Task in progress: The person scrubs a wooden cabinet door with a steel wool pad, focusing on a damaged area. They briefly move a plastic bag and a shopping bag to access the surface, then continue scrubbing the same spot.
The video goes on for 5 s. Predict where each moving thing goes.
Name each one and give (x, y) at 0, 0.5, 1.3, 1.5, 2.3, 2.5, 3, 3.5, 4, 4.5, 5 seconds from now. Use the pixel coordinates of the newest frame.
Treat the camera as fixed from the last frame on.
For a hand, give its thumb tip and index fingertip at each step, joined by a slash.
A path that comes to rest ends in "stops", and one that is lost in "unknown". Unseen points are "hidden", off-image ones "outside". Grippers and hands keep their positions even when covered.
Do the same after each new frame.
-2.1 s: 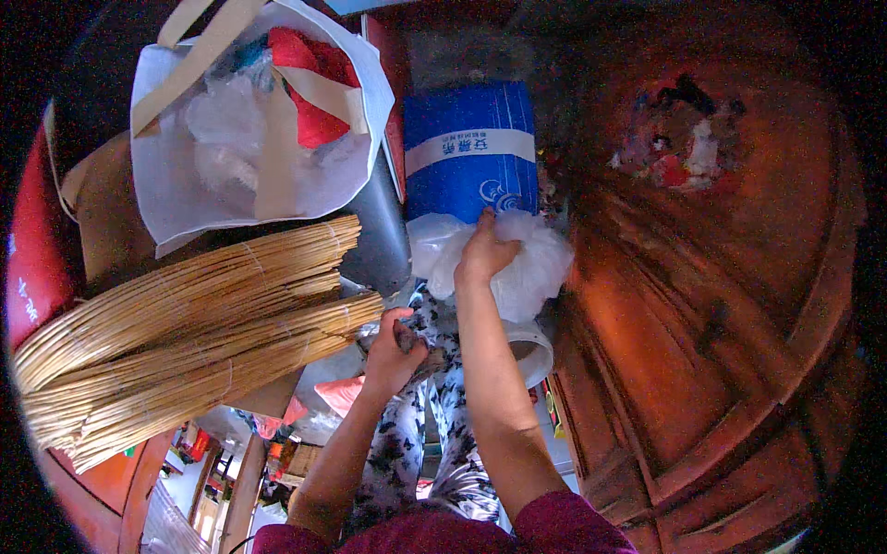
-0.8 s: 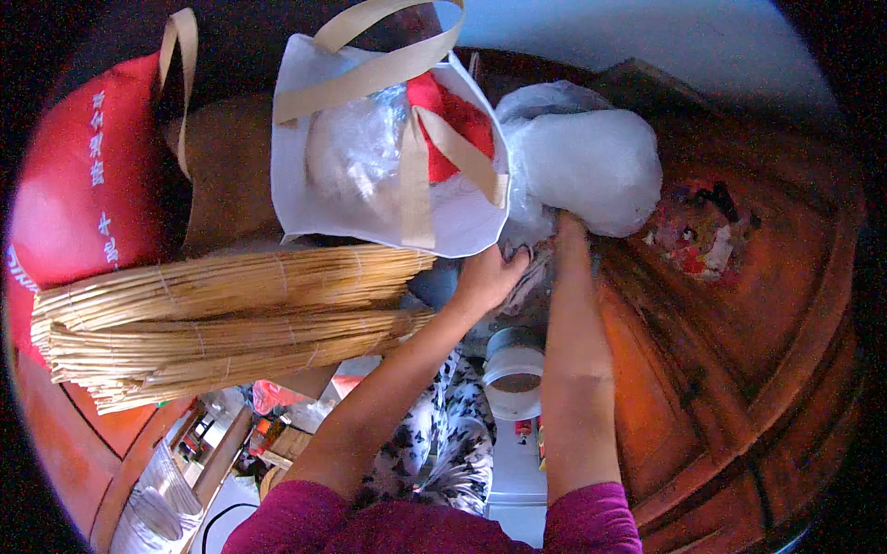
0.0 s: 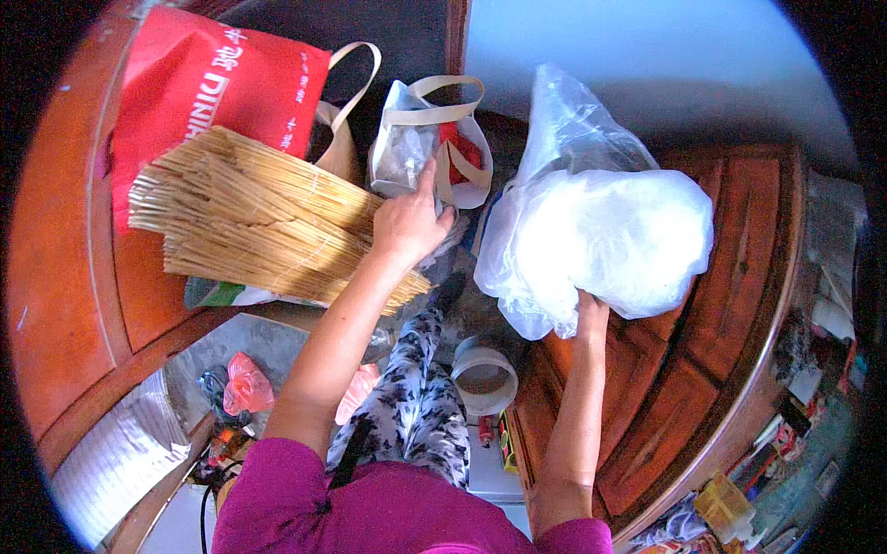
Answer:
stuffed translucent plastic bag: (596, 229) (622, 187) (545, 119) (437, 116) (437, 99) (437, 120) (399, 87) (445, 121) (452, 131) stops
white tote bag with beige handles: (430, 145) (417, 140) (176, 96) (72, 146) (204, 43) (206, 58) (198, 63) (210, 91) (218, 104) stops
gray cleaning rag: (443, 242) (392, 170) (158, 254) (51, 261) (241, 155) (253, 153) (227, 182) (248, 252) (296, 356) (446, 383) (539, 367)
left hand: (450, 212)/(428, 166) (387, 145)/(371, 151) (110, 257)/(99, 243) unknown
right hand: (580, 275)/(583, 268) (598, 252)/(597, 240) (491, 182)/(478, 181) (382, 178)/(399, 174) (368, 165)/(415, 155) (455, 192)/(501, 184) (351, 149)/(375, 128) (382, 212)/(406, 174) (495, 289)/(566, 234) (687, 377)/(722, 351) (749, 331)/(792, 305)

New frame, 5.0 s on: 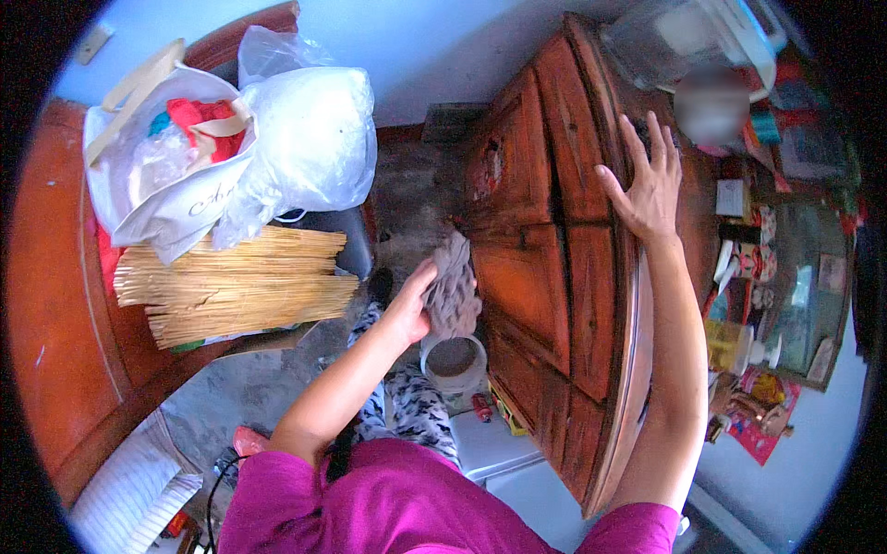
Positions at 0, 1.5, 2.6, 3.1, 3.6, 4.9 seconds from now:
gray cleaning rag: (452, 288) (503, 104) (457, 135) (519, 124) (512, 115) (464, 140)
left hand: (435, 258)/(457, 253) (505, 113)/(498, 95) (469, 144)/(464, 139) (507, 125)/(506, 114) (496, 125)/(497, 112) (471, 150)/(465, 141)
right hand: (605, 164)/(629, 120) (626, 174)/(651, 138) unknown

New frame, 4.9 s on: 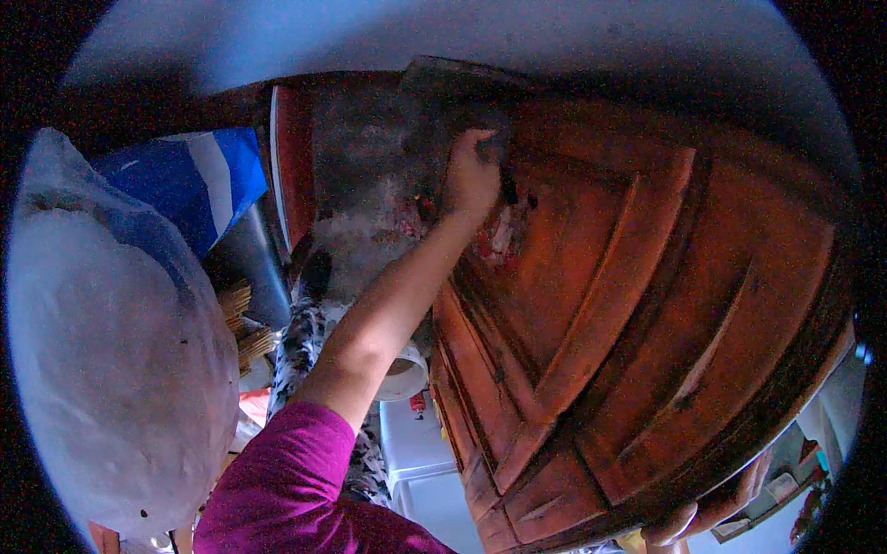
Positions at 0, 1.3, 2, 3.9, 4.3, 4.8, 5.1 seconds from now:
gray cleaning rag: (491, 136) (489, 243) (396, 406) hidden hidden hidden hidden
steel wool pad: hidden (740, 427) (487, 493) (362, 356) (368, 346) (376, 332) (392, 318)
white plastic bucket: (402, 371) (402, 371) (402, 371) (402, 355) (411, 358) (419, 364) (419, 364)
left hand: (497, 155)/(493, 138) (469, 227)/(491, 209) (396, 411)/(400, 381) (363, 338)/(368, 342) (361, 334)/(372, 324) (368, 319)/(380, 312) (385, 305)/(396, 297)

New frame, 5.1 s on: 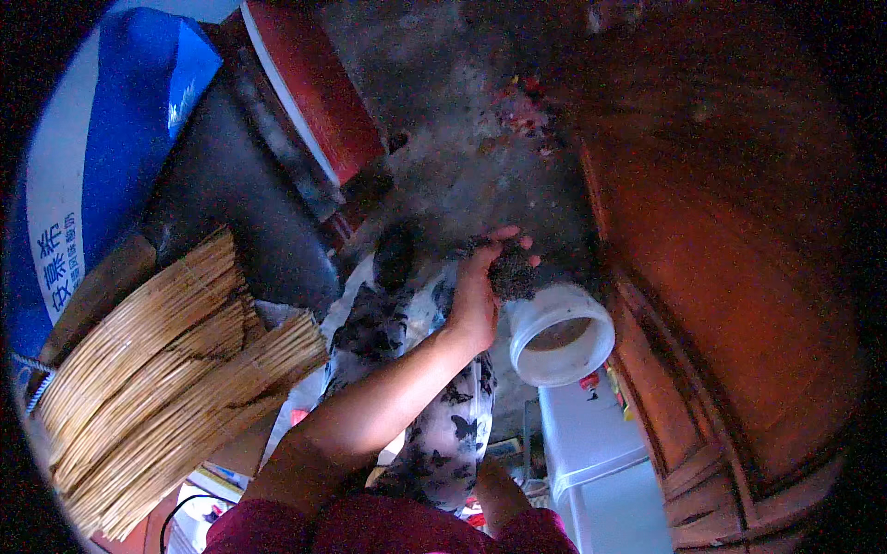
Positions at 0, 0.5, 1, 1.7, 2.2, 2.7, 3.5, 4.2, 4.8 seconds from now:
steel wool pad: (511, 270) (548, 212) (549, 156) (541, 256) hidden hidden outside outside outside
left hand: (493, 248)/(510, 231) (530, 180)/(542, 169) (555, 136)/(541, 119) (549, 215)/(563, 159) (568, 24)/(544, 34) (504, 48)/(491, 34) outside outside unknown
right hand: (455, 413)/(463, 400) (475, 385)/(480, 370) (534, 374)/(537, 356) (512, 309)/(656, 295) (457, 275)/(477, 238) (405, 278)/(411, 242) (490, 229)/(508, 195) (527, 202)/(544, 169) (592, 216)/(619, 186)

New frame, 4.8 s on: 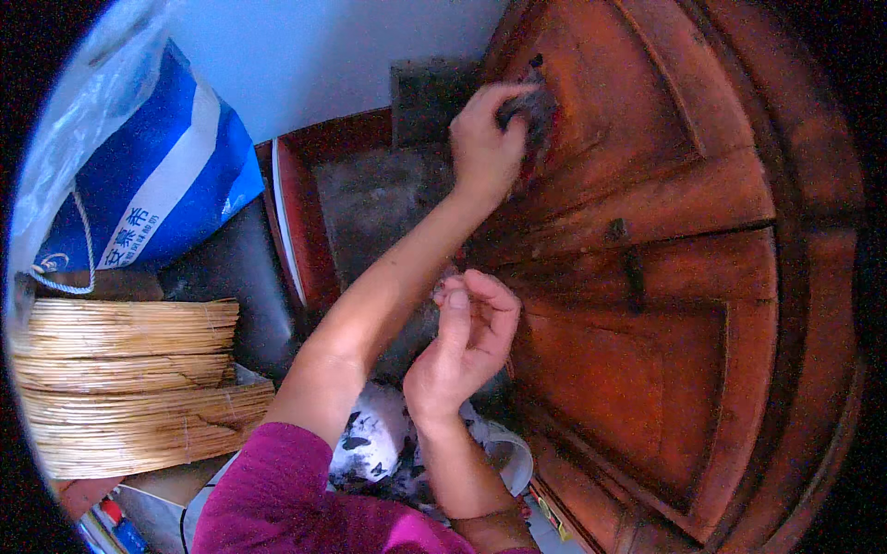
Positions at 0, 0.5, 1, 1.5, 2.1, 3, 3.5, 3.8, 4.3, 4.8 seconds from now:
steel wool pad: (527, 112) (537, 87) (539, 94) (488, 128) (476, 125) (475, 86) (443, 149) (464, 92) (470, 96) (463, 59)
left hand: (519, 118)/(526, 93) (527, 92)/(537, 68) (523, 97)/(543, 71) (506, 142)/(489, 108) (495, 138)/(483, 107) (479, 98)/(471, 74) (453, 149)/(431, 142) (482, 106)/(471, 82) (488, 102)/(477, 79) (482, 63)/(475, 50)
right hand: (454, 290)/(471, 276) (466, 296)/(483, 278) (460, 284)/(472, 268) (450, 272)/(467, 262) (431, 287)/(443, 272) (415, 280)/(430, 266) (415, 278)/(430, 264) (419, 282)/(433, 268) (410, 280)/(423, 266) (408, 277)/(421, 263)

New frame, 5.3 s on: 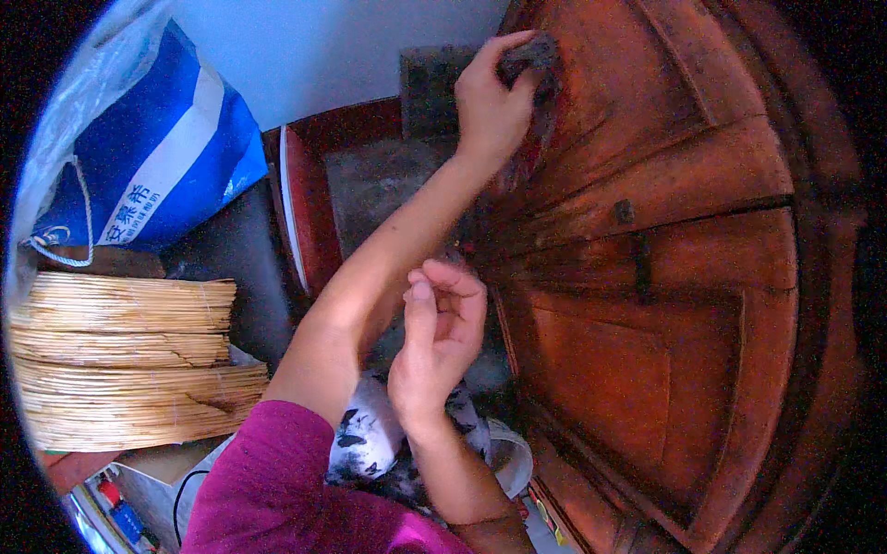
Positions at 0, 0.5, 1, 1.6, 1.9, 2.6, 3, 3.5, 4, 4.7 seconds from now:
steel wool pad: (529, 61) (541, 77) (522, 84) (552, 122) (538, 101) (520, 72) (512, 85) (509, 131) (526, 147) (524, 118)
left hand: (527, 80)/(530, 50) (526, 79)/(539, 50) (504, 97)/(513, 70) (542, 130)/(560, 102) (530, 105)/(542, 78) (507, 78)/(519, 57) (501, 97)/(510, 75) (495, 137)/(509, 112) (516, 148)/(529, 124) (515, 122)/(533, 104)
right hand: (418, 281)/(431, 267) (429, 285)/(445, 269) (446, 286)/(461, 275) (464, 293)/(478, 281) (454, 291)/(469, 276) (444, 284)/(456, 272) (447, 287)/(461, 276) (455, 288)/(467, 276) (473, 291)/(481, 282) (458, 287)/(468, 275)

